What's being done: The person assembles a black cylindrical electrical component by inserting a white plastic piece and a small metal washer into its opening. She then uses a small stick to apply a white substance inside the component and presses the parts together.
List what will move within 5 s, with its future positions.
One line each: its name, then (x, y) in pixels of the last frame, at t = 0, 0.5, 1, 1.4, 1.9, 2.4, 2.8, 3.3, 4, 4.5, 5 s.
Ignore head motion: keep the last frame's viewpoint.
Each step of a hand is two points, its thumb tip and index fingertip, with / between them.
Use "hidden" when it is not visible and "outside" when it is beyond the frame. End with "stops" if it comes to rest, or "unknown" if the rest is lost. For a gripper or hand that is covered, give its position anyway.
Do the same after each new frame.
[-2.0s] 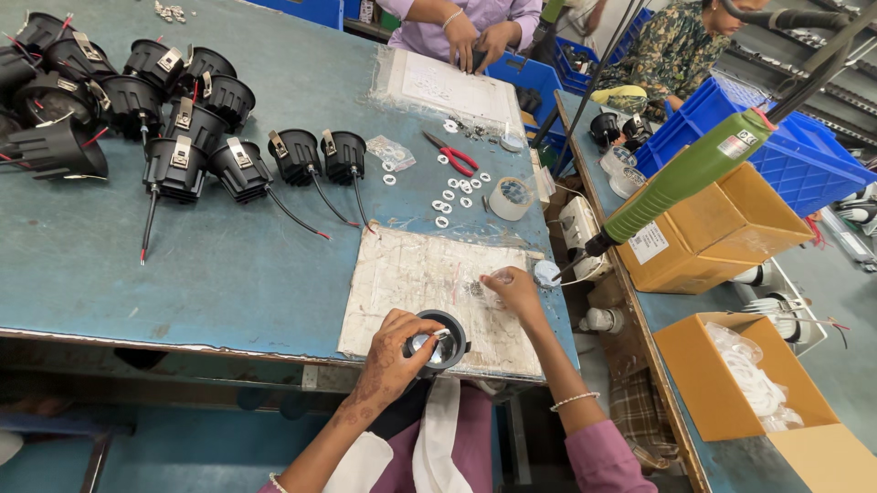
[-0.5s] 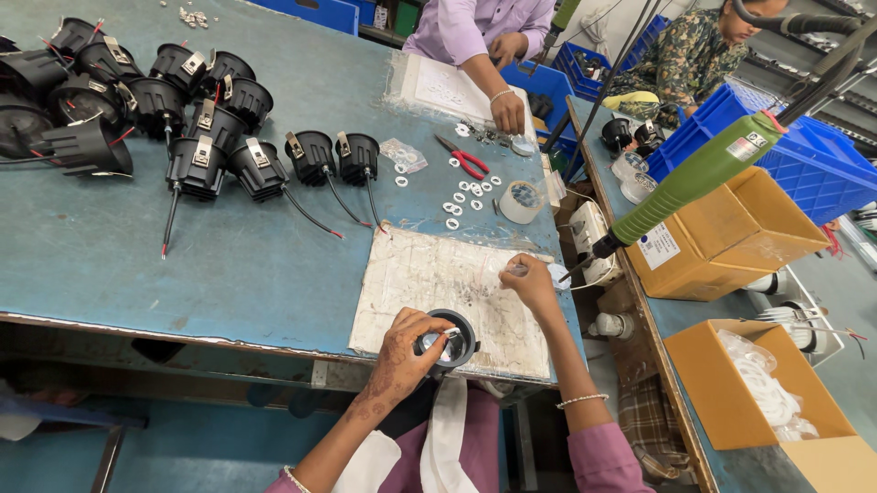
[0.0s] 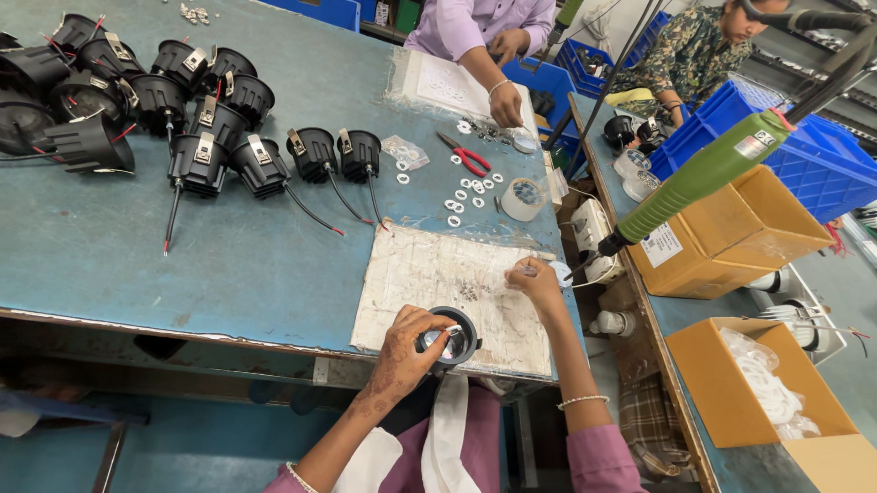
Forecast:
small clear plastic bag: (526, 268) (515, 262) (491, 222) (481, 159) (458, 126) (453, 135) (456, 138) (456, 138) (456, 138) hidden hidden
right hand: (508, 274)/(513, 273) (520, 263)/(515, 257) (507, 211)/(508, 215) (497, 153)/(498, 150) (462, 113)/(466, 111) (469, 144)/(461, 134) (454, 279)/(449, 259) (466, 290)/(467, 284) (470, 340)/(464, 319) (460, 340)/(458, 332) (457, 356)/(462, 318)

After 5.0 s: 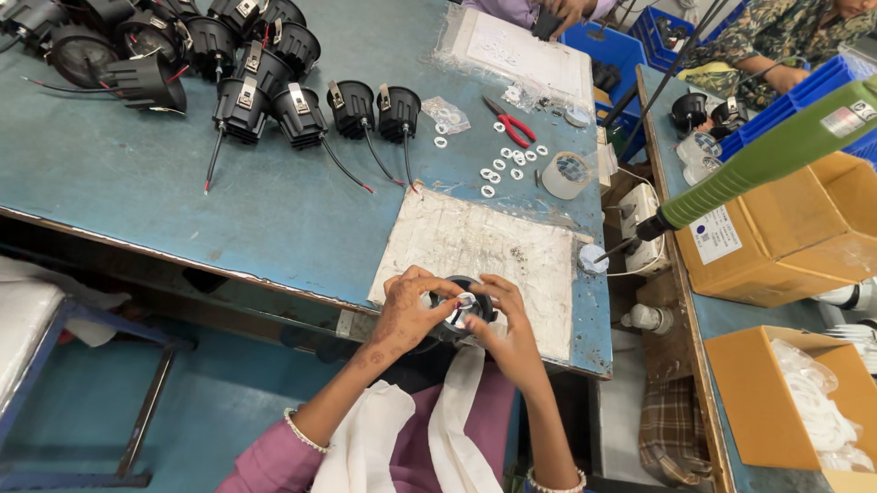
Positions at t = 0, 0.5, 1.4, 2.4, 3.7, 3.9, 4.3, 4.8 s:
small white round LED module: (466, 299) (470, 297) (473, 281) stops
left hand: (458, 306)/(460, 294) (461, 300)/(461, 292) (465, 290)/(467, 278) (460, 283)/(463, 271) (468, 286)/(467, 273) stops
right hand: (466, 324)/(477, 287) (450, 338)/(475, 284) (454, 314)/(471, 269) (615, 294)/(625, 282) (615, 268)/(610, 264) (611, 265)/(611, 263) (615, 268)/(615, 265) (616, 271)/(610, 271)

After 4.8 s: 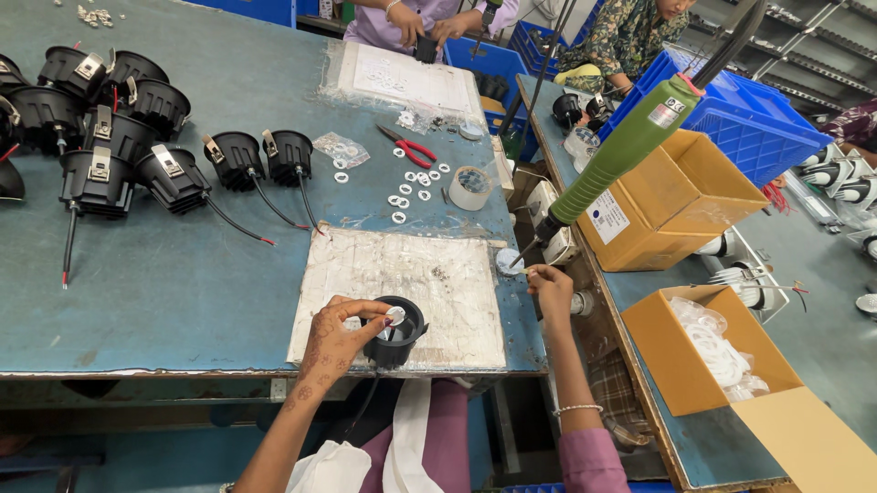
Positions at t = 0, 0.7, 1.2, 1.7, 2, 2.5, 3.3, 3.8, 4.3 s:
small flat applicator stick: (522, 271) (474, 304) (429, 321) (415, 326) (416, 323) (413, 321) (406, 328) (400, 332) (391, 334)
left hand: (389, 322)/(386, 309) (387, 323)/(387, 311) (382, 321)/(381, 309) (384, 326)/(384, 313) (388, 326)/(386, 314) (389, 327)/(389, 315) (379, 325)/(376, 302) (378, 322)/(358, 291) (378, 323)/(361, 289)
right hand: (531, 270)/(527, 271) (493, 312)/(489, 306) (450, 329)/(443, 322) (433, 329)/(426, 328) (435, 322)/(429, 321) (435, 321)/(428, 322) (423, 342)/(420, 332) (410, 348)/(410, 333) (395, 357)/(396, 345)

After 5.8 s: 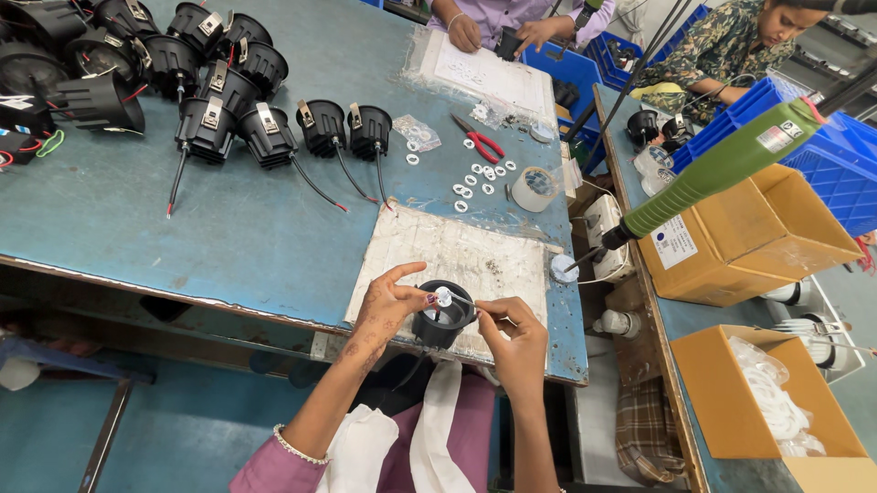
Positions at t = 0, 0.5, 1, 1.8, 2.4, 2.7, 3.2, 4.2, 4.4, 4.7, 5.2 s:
right hand: (481, 313)/(478, 304) (470, 326)/(468, 310) (468, 332)/(466, 316) (458, 340)/(458, 327) (475, 325)/(473, 315) (482, 312)/(475, 306) (479, 305)/(472, 301) (483, 298)/(477, 291) stops

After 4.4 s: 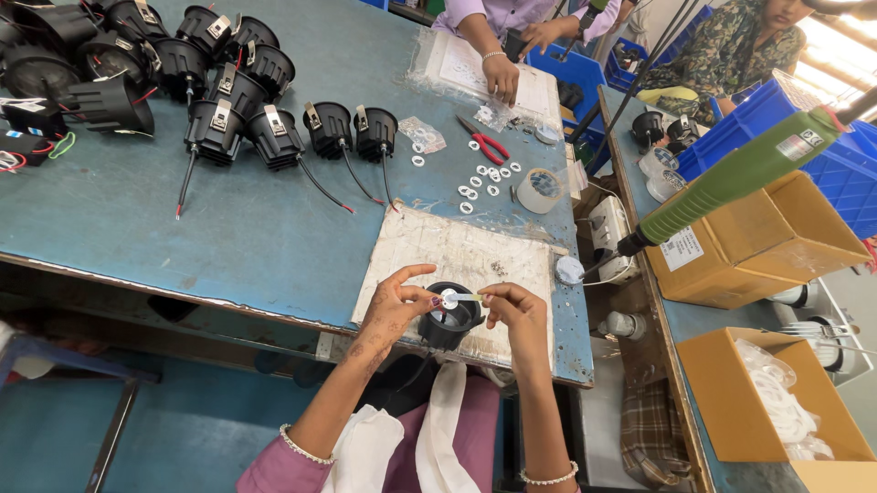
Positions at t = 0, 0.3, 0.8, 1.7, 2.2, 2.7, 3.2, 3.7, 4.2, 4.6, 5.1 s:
small flat applicator stick: (469, 297) (469, 297) (469, 298) (473, 306) (576, 306) (579, 285) stops
left hand: (439, 302)/(435, 269) (440, 303)/(437, 270) (440, 301)/(436, 270) (443, 302)/(438, 272) (444, 303)/(441, 271) (447, 305)/(447, 274) (446, 307)/(450, 277) (445, 306)/(448, 274) (438, 313)/(446, 299) (434, 318)/(449, 302) (439, 319)/(447, 307)
right hand: (488, 298)/(480, 294) (486, 296)/(479, 293) (487, 301)/(483, 297) (490, 320)/(488, 308) (582, 306)/(580, 301) (584, 286)/(584, 281) (484, 302)/(479, 285) (472, 306)/(464, 296) stops

